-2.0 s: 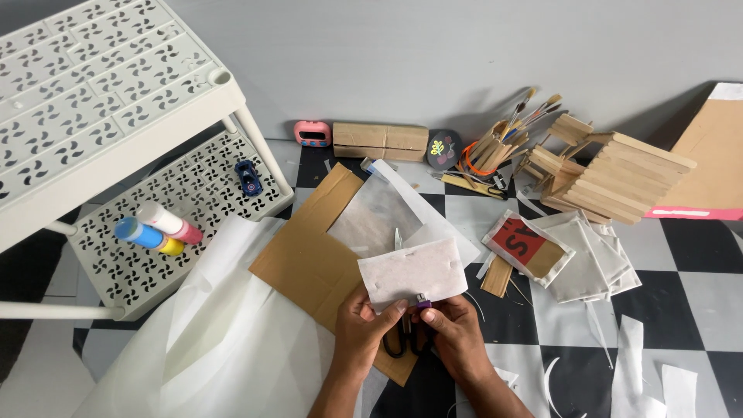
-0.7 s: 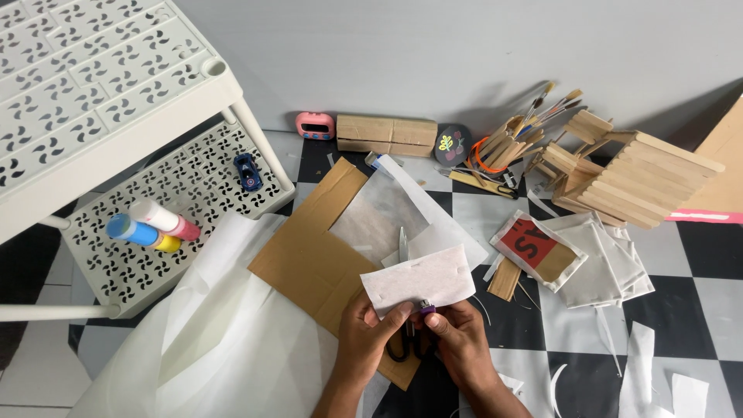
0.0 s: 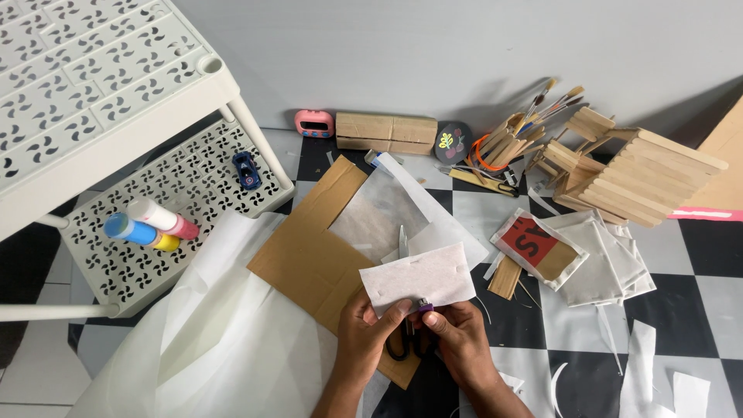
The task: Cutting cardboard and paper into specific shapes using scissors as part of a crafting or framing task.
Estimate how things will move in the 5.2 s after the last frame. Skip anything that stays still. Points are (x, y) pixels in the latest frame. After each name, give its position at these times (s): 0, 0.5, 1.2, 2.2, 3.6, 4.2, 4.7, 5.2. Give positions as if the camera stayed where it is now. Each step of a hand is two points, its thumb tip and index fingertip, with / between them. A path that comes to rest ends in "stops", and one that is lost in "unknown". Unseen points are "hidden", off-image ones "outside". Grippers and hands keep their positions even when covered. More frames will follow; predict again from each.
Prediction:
white paper-covered cardboard rectangle: (417, 278) (414, 286) (412, 285) (399, 277) (389, 259) (385, 266) stops
small purple stapler: (425, 307) (421, 309) (419, 307) (454, 306) (448, 298) stops
left hand: (406, 310)/(403, 287) (426, 325)/(417, 306) (406, 308)/(407, 289) (386, 303)/(382, 278) (384, 306)/(378, 271) (397, 313)/(392, 299) (391, 318)/(384, 303) (395, 309)/(388, 291)
right hand: (427, 317)/(422, 303) (426, 319)/(420, 309) (421, 320)/(419, 302) (427, 308)/(444, 287) (423, 303)/(435, 289) (417, 309)/(429, 293) (419, 308)/(428, 295) (423, 302)/(428, 292)

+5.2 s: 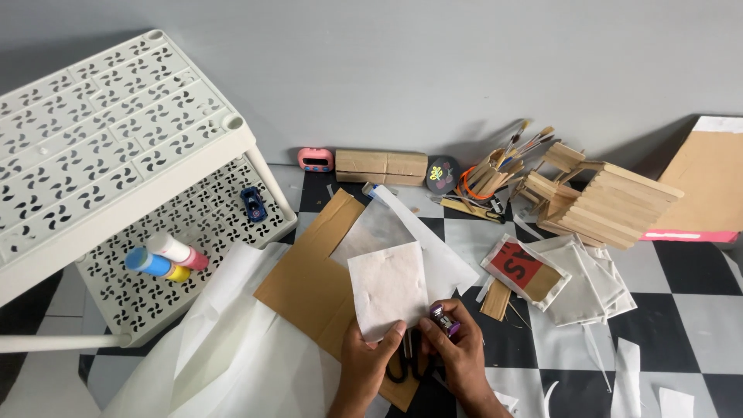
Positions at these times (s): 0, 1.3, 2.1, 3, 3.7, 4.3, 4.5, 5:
white paper-covered cardboard rectangle: (389, 289) (381, 287) (386, 292) (392, 297) (419, 288) stops
small purple stapler: (445, 320) (432, 317) (427, 326) (429, 325) (420, 331) (413, 335) stops
right hand: (424, 324)/(429, 315) (423, 334)/(424, 306) (420, 336)/(420, 318) (423, 334)/(425, 324) (418, 341)/(420, 321) (407, 349)/(410, 335) stops

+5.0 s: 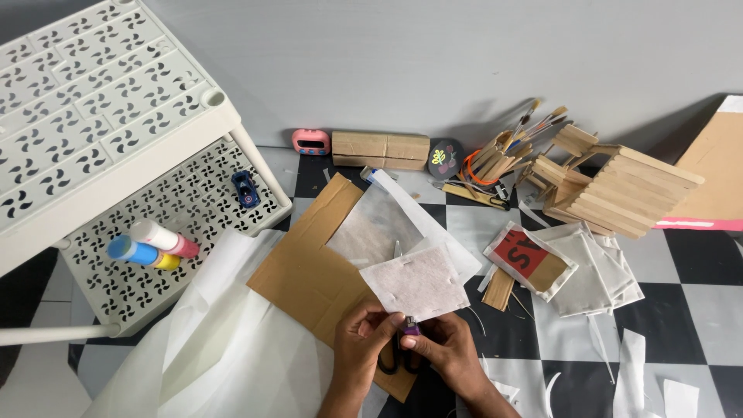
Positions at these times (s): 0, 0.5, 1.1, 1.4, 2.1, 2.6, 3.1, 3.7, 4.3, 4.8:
white paper-covered cardboard rectangle: (416, 284) (416, 288) (419, 285) (418, 293) (378, 269) (405, 280) (411, 288) (412, 286) (395, 292) (396, 291)
small purple stapler: (410, 327) (412, 327) (415, 326) (413, 324) (432, 308) (451, 311) (477, 313) (470, 314) (423, 322) (436, 322)
left hand: (401, 321)/(397, 315) (400, 324)/(396, 316) (414, 333)/(409, 314) (422, 342)/(415, 315) (371, 305)/(379, 293) (370, 309)/(373, 288) (404, 326)/(396, 298) (404, 326)/(386, 290) (403, 332)/(389, 296) (398, 333)/(383, 286)
right hand: (404, 341)/(407, 325) (405, 340)/(406, 325) (408, 337)/(407, 323) (410, 334)/(408, 321) (422, 324)/(425, 299) (430, 315)/(440, 304) (450, 309)/(457, 298) (442, 314)/(452, 301) (423, 332)/(416, 309) (431, 333)/(427, 313)

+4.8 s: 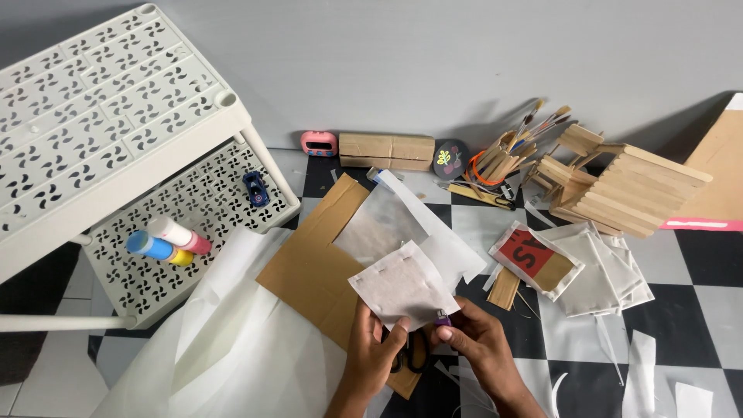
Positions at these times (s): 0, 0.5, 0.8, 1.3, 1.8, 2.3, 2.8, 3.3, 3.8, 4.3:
small purple stapler: (442, 319) (443, 319) (442, 319) (444, 319) (445, 319) (450, 318) (451, 314) (416, 336) stops
left hand: (405, 329)/(389, 284) (401, 326)/(399, 294) (402, 326)/(401, 302) (401, 327)/(401, 305) (402, 327)/(404, 305) (401, 319)/(404, 296) (396, 313)/(396, 309) (404, 321)/(402, 315) stops
right hand: (438, 330)/(433, 311) (439, 329)/(433, 309) (439, 329)/(433, 309) (439, 328)/(433, 310) (441, 327)/(436, 316) (446, 324)/(446, 321) (447, 321)/(443, 311) (415, 349)/(416, 329) stops

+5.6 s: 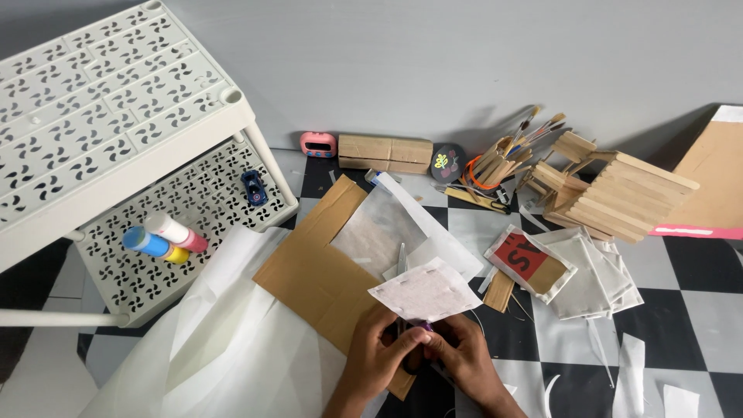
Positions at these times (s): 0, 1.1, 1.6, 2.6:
white paper-covered cardboard rectangle: (425, 293) (357, 269) (373, 271) (392, 257)
small purple stapler: (421, 326) (441, 314) stops
black-handled scissors: (407, 355) (401, 339) (414, 344) (472, 259)
left hand: (426, 333)/(423, 309) (368, 307)/(373, 296) (358, 310)/(362, 284) (415, 302)/(413, 291)
right hand: (421, 337)/(420, 330) (391, 364)/(411, 340) (431, 368)/(417, 333) (442, 310)/(451, 266)

